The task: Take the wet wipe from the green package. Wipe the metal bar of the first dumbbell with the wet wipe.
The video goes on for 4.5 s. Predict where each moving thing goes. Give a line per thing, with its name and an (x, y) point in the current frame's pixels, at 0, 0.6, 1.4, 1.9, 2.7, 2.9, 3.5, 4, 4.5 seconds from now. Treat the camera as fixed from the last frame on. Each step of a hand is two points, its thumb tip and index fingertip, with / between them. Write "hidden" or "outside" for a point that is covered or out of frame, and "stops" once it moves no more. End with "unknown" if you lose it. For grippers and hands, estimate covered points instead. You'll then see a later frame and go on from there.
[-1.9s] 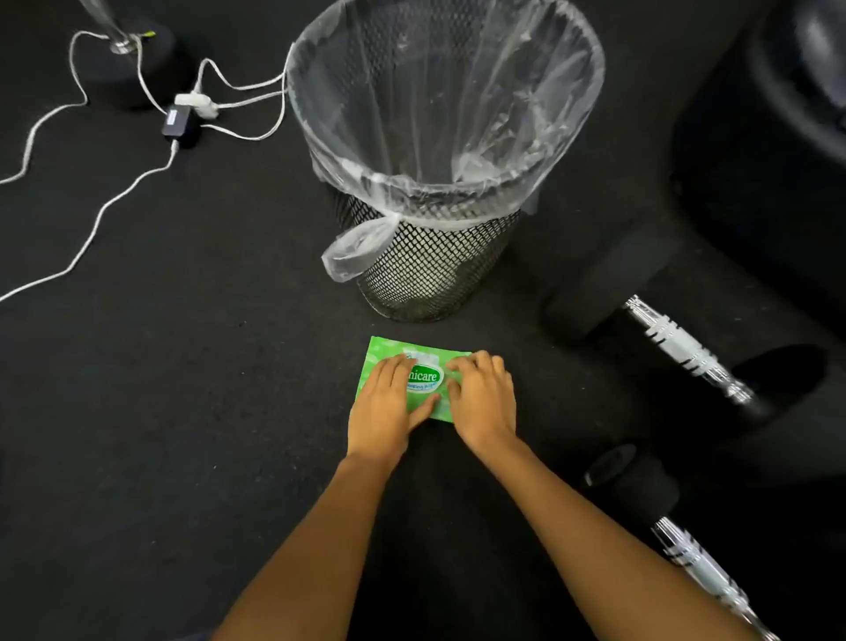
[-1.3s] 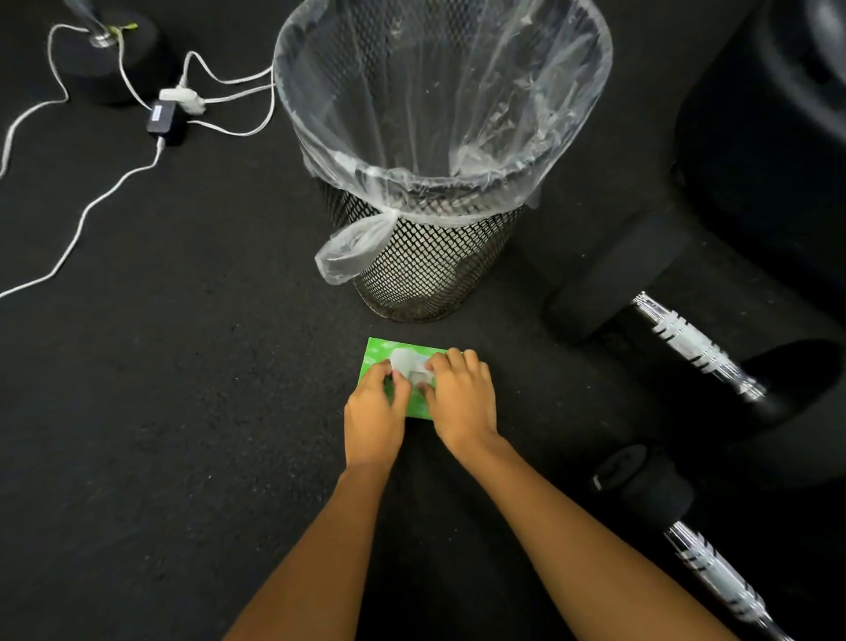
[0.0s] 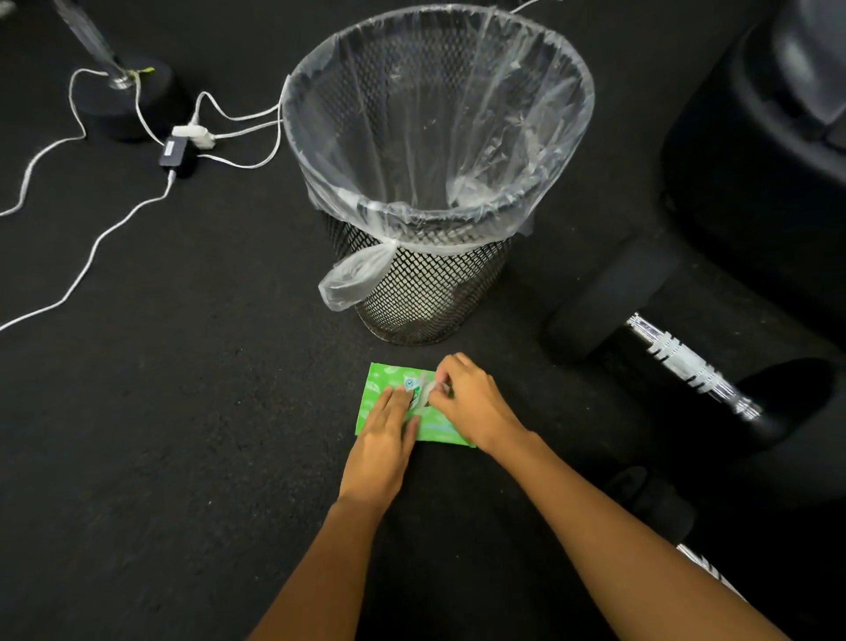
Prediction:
white wet wipe: (431, 389) (514, 373) (701, 301) (649, 327) (642, 327) (632, 327) (642, 331) (640, 330) (656, 338)
green wet wipe package: (415, 404) (449, 401) (587, 409) stops
left hand: (416, 414)/(407, 380) (476, 356)/(477, 325) (705, 267)/(706, 264) (677, 264)/(675, 248) stops
right hand: (435, 384)/(441, 382) (538, 356)/(530, 354) (715, 306)/(746, 291) (667, 325)/(675, 302) (640, 327)/(644, 311) (630, 329)/(647, 301) (647, 321)/(645, 314) (642, 345)/(652, 311) (667, 325)/(661, 328)

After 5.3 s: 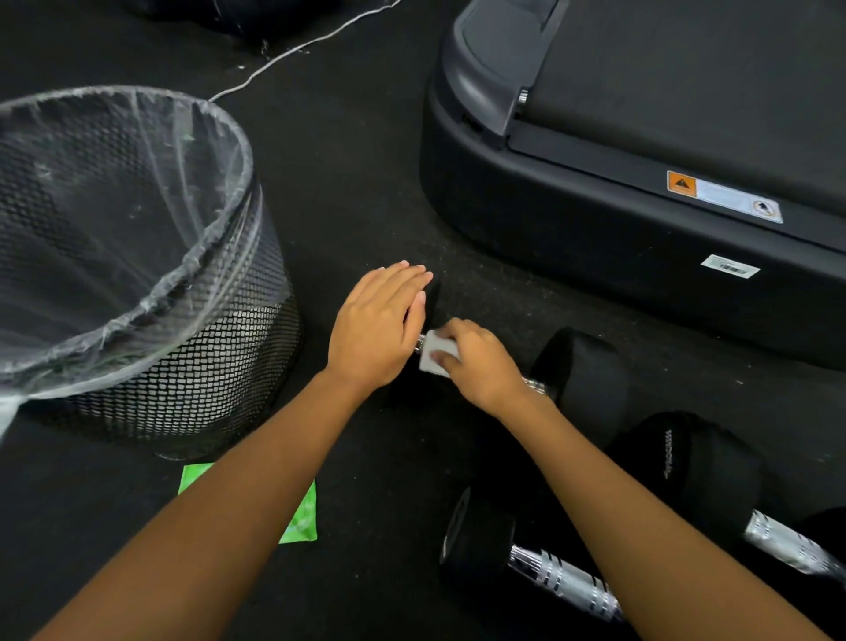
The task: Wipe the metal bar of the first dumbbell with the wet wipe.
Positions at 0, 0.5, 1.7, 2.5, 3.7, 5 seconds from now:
right hand: (435, 351)/(439, 330) (448, 381)/(445, 350) (441, 358)/(441, 327) (429, 331)/(428, 339) (441, 379)/(441, 352) (452, 361)/(454, 334)

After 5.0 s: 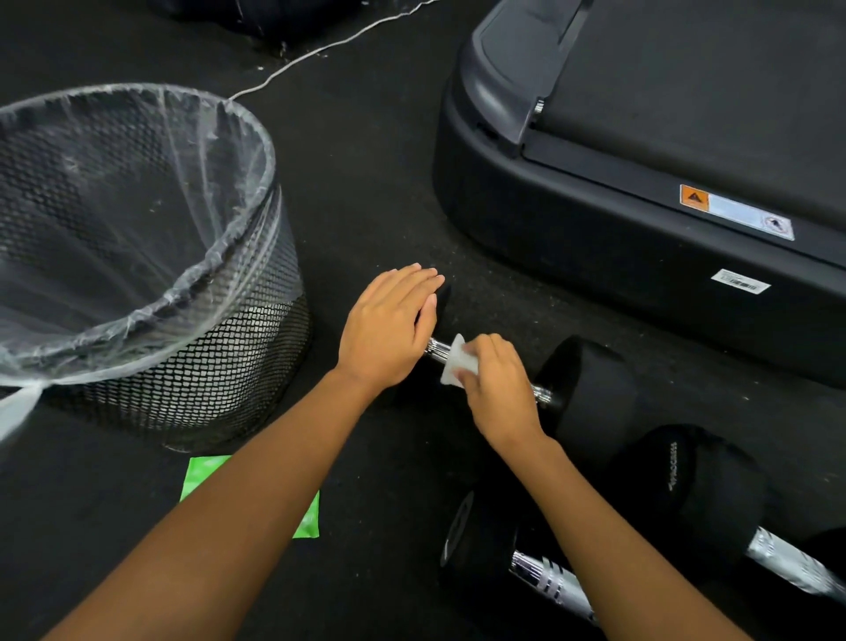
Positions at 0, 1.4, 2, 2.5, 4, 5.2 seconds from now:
white wet wipe: (457, 361) (442, 353) (449, 350) (433, 354) (434, 351) (457, 354)
right hand: (460, 365)/(462, 338) (442, 344)/(440, 330) (455, 331)/(457, 353) (433, 356)/(440, 328) (437, 359)/(440, 332) (461, 336)/(455, 347)

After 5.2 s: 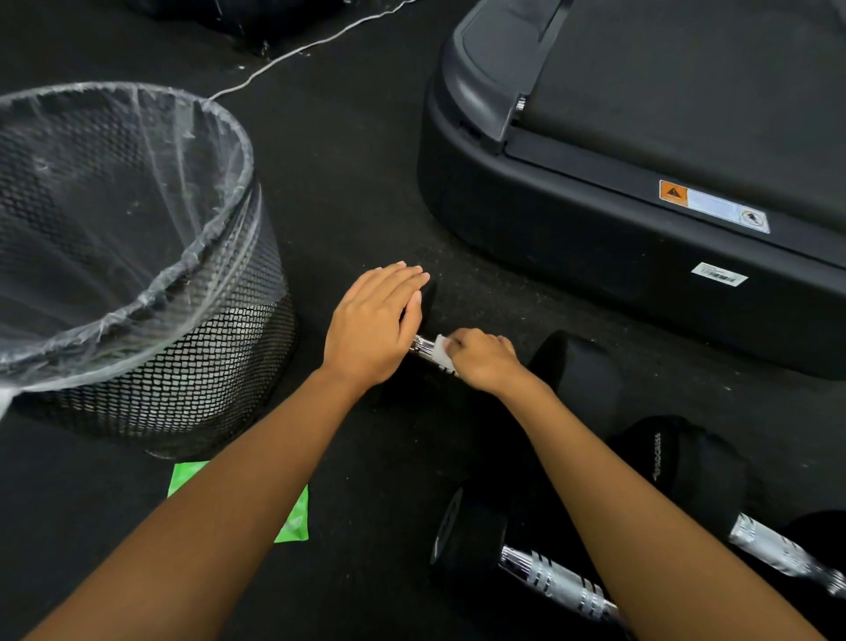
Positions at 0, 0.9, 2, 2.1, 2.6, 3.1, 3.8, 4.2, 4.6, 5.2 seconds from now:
white wet wipe: (444, 352) (443, 356) (425, 346) (422, 348) (424, 348) (426, 345) (426, 350) (447, 358) (434, 353) (438, 356)
right hand: (448, 334)/(442, 345) (434, 349)/(436, 333) (428, 341)/(432, 335) (426, 345)/(428, 328) (423, 344)/(427, 329) (431, 339)/(434, 342) (431, 350)/(428, 331) (449, 349)/(455, 336) (437, 351)/(436, 331) (440, 360)/(440, 327)

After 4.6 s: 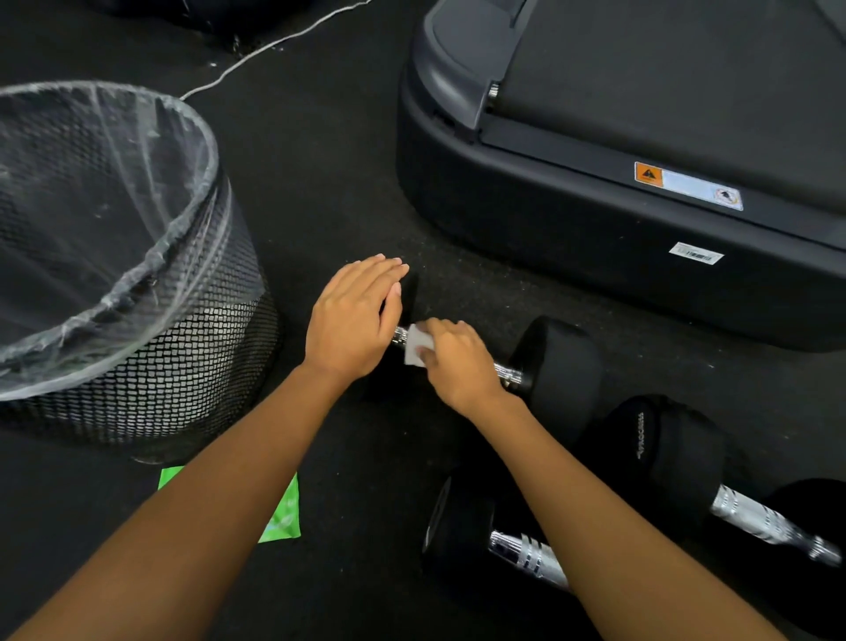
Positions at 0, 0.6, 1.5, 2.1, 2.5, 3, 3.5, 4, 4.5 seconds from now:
white wet wipe: (418, 345) (421, 347) (449, 356) (473, 371) (503, 377) (507, 375) (506, 381) (497, 377) (488, 374)
left hand: (393, 283)/(398, 263) (393, 283)/(398, 263) (401, 285)/(400, 264) (470, 361)/(482, 330) (497, 362)/(498, 359) (506, 362)/(496, 362) (506, 375)/(511, 364) (490, 389)/(498, 364) (492, 376)/(496, 351)
right hand: (420, 342)/(419, 322) (424, 351)/(423, 318) (445, 352)/(453, 324) (554, 324)/(553, 307) (562, 329)/(558, 313) stops

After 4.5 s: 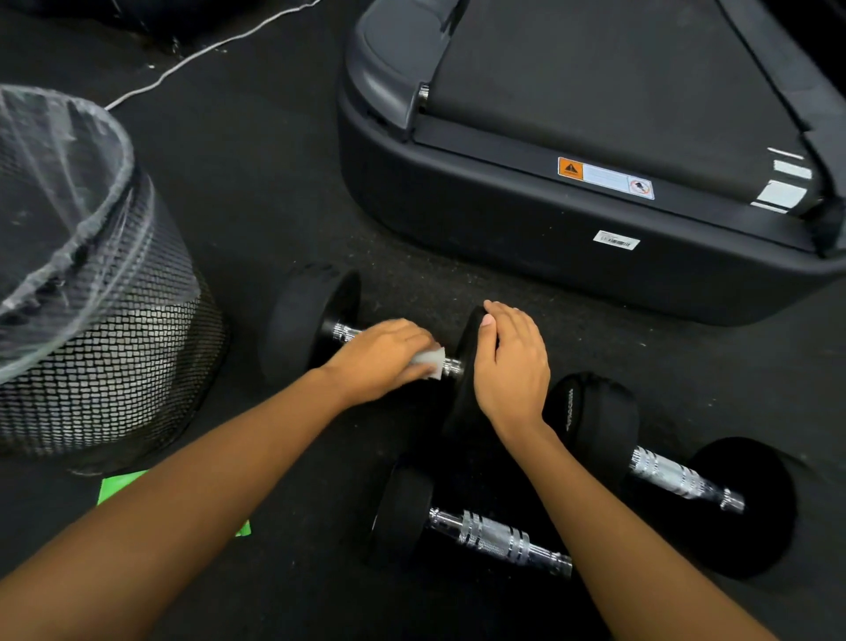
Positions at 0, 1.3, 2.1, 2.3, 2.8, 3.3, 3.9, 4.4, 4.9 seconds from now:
white wet wipe: (430, 362) (451, 362) (449, 369) (430, 363) (431, 358) (433, 354) (441, 356) (446, 369) (449, 367)
left hand: (433, 363)/(438, 340) (451, 347)/(443, 357) (438, 380)/(445, 354) (416, 376)/(426, 356) (433, 347)/(438, 336) (434, 335)/(421, 350) (437, 340)/(431, 348) (449, 371)/(454, 343) (433, 374)/(444, 355)

